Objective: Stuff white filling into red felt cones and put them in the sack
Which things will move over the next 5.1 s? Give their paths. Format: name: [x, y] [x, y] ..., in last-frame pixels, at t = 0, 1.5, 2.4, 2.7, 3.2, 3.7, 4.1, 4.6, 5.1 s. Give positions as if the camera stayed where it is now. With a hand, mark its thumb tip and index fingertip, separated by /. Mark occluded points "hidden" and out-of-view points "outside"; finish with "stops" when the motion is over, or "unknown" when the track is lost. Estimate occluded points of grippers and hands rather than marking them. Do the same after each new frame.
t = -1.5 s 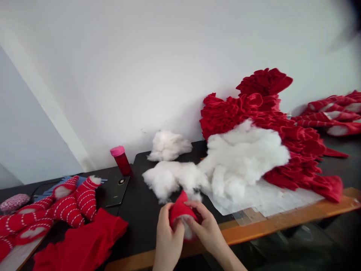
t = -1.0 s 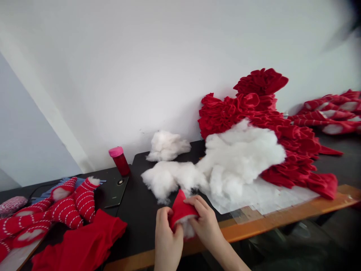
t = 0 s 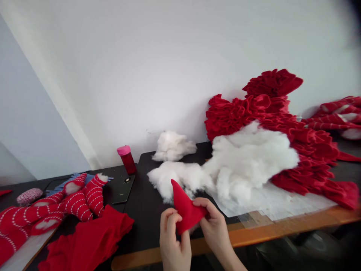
red felt cone: [186, 209] [183, 227] [195, 230] [206, 232] [209, 237] [206, 241] [210, 244] [204, 237] outside
left hand: [183, 225]/[180, 218] [181, 219]/[174, 206] [187, 214]/[186, 211] [206, 225]/[192, 210] [214, 236]/[192, 213] [207, 232]/[196, 221] [216, 245]/[201, 225] [212, 233]/[195, 219] [245, 248]/[245, 243]
right hand: [197, 212]/[196, 206] [193, 229]/[188, 214] [218, 233]/[213, 227] [234, 242]/[226, 223] [225, 258]/[215, 232] [227, 254]/[220, 242] [222, 240]/[216, 239] [238, 251]/[225, 233] outside

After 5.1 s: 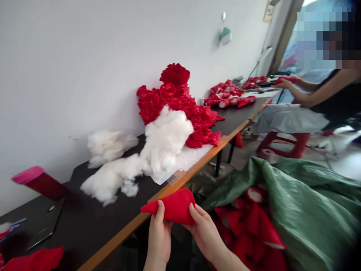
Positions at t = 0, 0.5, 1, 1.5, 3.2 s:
red felt cone: [174, 207] [182, 220] [183, 223] [197, 229] hidden
left hand: [160, 200]/[165, 195] [175, 211]/[172, 205] [181, 217]/[172, 205] [187, 214]/[198, 216] unknown
right hand: [189, 200]/[181, 199] [203, 222]/[199, 208] [197, 234]/[185, 215] [219, 220]/[208, 217] [127, 196]/[124, 196]

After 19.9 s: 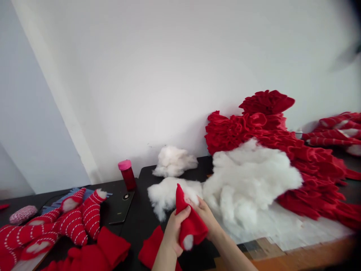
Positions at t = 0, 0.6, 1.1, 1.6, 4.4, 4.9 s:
red felt cone: [189, 221] [166, 215] [169, 217] [179, 216] [193, 247] [193, 249]
large wad of white filling: [188, 242] [170, 228] hidden hidden hidden hidden
small tuft of white filling: hidden [205, 217] [179, 227] hidden hidden hidden
left hand: [191, 206]/[193, 205] [160, 201]/[164, 200] [163, 209]/[160, 204] [177, 215]/[181, 205] [177, 221]/[185, 217] [178, 222]/[186, 215]

